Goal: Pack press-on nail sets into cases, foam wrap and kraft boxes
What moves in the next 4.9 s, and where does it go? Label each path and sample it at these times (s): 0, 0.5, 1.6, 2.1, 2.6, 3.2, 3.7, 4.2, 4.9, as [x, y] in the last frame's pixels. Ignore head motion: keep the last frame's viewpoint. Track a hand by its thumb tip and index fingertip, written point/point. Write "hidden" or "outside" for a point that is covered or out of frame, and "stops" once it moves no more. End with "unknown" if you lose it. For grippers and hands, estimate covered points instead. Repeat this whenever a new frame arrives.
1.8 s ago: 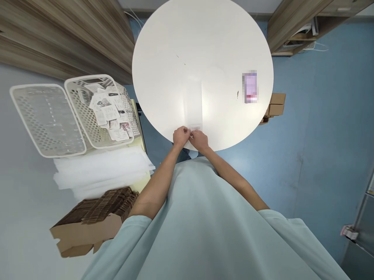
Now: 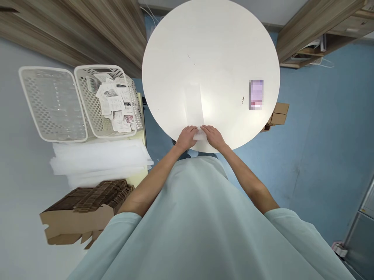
white foam wrap with nail case: [195, 115] [194, 110] [194, 110] [194, 118] [192, 116] [195, 129] [192, 126] [193, 124] [172, 125]
left hand: [195, 140]/[200, 131] [195, 132]/[192, 124] [194, 129]/[195, 118] [191, 131]/[190, 130] [188, 122]/[185, 116] [194, 143]/[194, 130] [191, 131]/[190, 130] [191, 127]/[184, 125] [167, 131]/[166, 130]
right hand: [209, 135]/[200, 127] [203, 126]/[201, 125] [200, 130]/[196, 121] [199, 129]/[199, 125] [199, 120]/[196, 112] [198, 142]/[195, 133] [196, 129]/[195, 126] [199, 124]/[197, 120] [175, 128]/[177, 125]

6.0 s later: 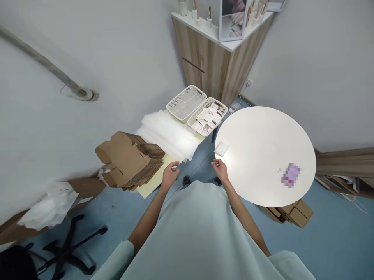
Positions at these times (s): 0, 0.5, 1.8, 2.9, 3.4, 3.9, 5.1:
kraft cardboard mailer box: [122, 157] [124, 158] [101, 156] [258, 160] [250, 163] stops
left hand: [177, 169]/[180, 163] [137, 172]/[138, 168] [96, 171]/[105, 160] [245, 173]/[253, 176] [234, 170]/[242, 169] [232, 168]/[235, 169] [233, 161]/[237, 156]
right hand: [212, 162]/[212, 161] [178, 171]/[179, 169] unknown

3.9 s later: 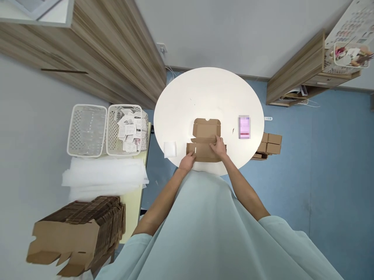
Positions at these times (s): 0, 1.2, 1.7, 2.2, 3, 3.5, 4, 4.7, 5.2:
kraft cardboard mailer box: [206, 143] [206, 147] [207, 147] [207, 147] [206, 148] [206, 149] [205, 151] [204, 154] [205, 150]
left hand: [193, 160]/[197, 158] [189, 154]/[190, 146] [190, 153]/[190, 152] [195, 153]/[194, 150] [193, 154]/[193, 153] [195, 155]/[194, 154] [195, 158]/[195, 157] [194, 160]/[194, 160] [194, 155]/[193, 156]
right hand: [211, 144]/[215, 135] [207, 160]/[212, 141] [207, 160]/[212, 141] [206, 161]/[212, 141] [223, 155]/[227, 147] [219, 157]/[218, 157] [214, 155]/[215, 159] [217, 158]/[216, 160] [215, 154]/[216, 155]

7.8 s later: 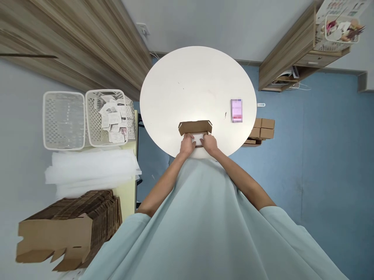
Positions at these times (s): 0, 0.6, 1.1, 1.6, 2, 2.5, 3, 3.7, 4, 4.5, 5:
kraft cardboard mailer box: [196, 134] [197, 135] [198, 130] [200, 135] [200, 137] [200, 139] [200, 137] [202, 142] stops
left hand: [193, 143]/[194, 139] [183, 133]/[176, 120] [187, 130]/[184, 118] [190, 146]/[187, 135] [189, 149]/[190, 143] [190, 149]/[189, 142] [189, 147]/[188, 140] [190, 143]/[188, 140] [190, 144]/[190, 139] [192, 143]/[190, 139] [191, 147]/[189, 142]
right hand: [201, 140]/[201, 141] [207, 127]/[209, 119] [207, 123]/[207, 117] [212, 143]/[212, 133] [213, 146]/[211, 143] [210, 148]/[208, 146] [211, 147]/[210, 144] [214, 140]/[214, 148] [213, 141]/[212, 136] [212, 140]/[210, 137] [213, 143]/[210, 138]

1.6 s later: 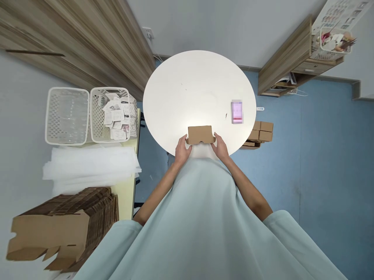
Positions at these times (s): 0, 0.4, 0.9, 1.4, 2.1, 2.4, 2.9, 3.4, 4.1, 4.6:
kraft cardboard mailer box: [200, 135] [200, 137] [200, 139] [201, 137] [203, 141] [201, 141] [201, 141] [201, 143] [214, 162] [247, 168]
left hand: [190, 145]/[188, 134] [190, 148]/[191, 142] [190, 149]/[190, 142] [190, 147]/[188, 139] [191, 142]/[189, 139] [191, 143]/[191, 138] [192, 142]/[191, 139] [192, 145]/[190, 141] [206, 169]/[204, 165] [237, 172]/[236, 168]
right hand: [212, 143]/[213, 133] [213, 146]/[212, 143] [210, 148]/[208, 146] [211, 147]/[210, 144] [215, 140]/[214, 147] [213, 140]/[213, 136] [212, 139]/[211, 137] [213, 142]/[211, 138] [226, 168]/[223, 163] [258, 179]/[255, 174]

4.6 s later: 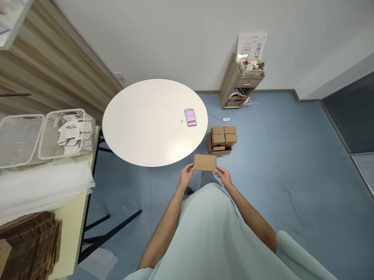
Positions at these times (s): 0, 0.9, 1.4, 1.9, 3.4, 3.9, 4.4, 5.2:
kraft cardboard mailer box: [205, 163] [228, 134] [220, 128] stops
left hand: [195, 167]/[195, 164] [221, 136]/[221, 133] [214, 132]/[214, 129] [212, 136]/[211, 133] [195, 145]/[191, 143] [135, 187]/[136, 181] [64, 188]/[74, 183] [60, 141]/[57, 140]
right hand: [214, 169]/[215, 167] [236, 136]/[235, 137] [228, 129]/[227, 131] [224, 133]/[223, 133] [209, 135]/[206, 137] [156, 167]/[160, 165] [99, 165]/[109, 166] [88, 138]/[98, 140]

